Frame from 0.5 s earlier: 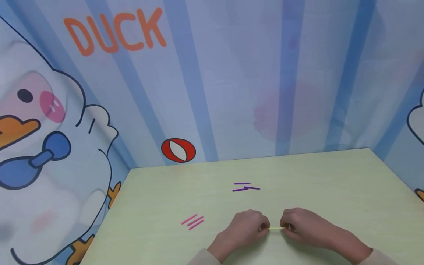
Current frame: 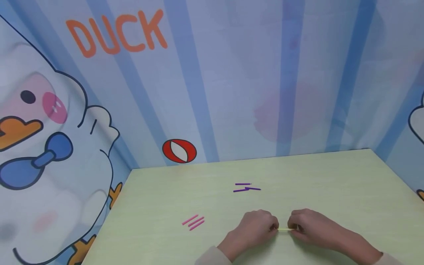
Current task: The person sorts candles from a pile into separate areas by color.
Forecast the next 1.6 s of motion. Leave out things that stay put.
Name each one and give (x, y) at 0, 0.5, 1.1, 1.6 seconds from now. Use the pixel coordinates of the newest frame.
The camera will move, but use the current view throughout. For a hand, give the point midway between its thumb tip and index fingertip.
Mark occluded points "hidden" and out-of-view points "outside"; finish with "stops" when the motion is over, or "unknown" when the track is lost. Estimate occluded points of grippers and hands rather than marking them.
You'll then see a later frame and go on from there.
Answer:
yellow candle: (285, 230) (292, 231) (296, 231) (297, 233)
left hand: (271, 222) (277, 224) stops
right hand: (283, 224) (289, 226) (293, 226) (295, 227)

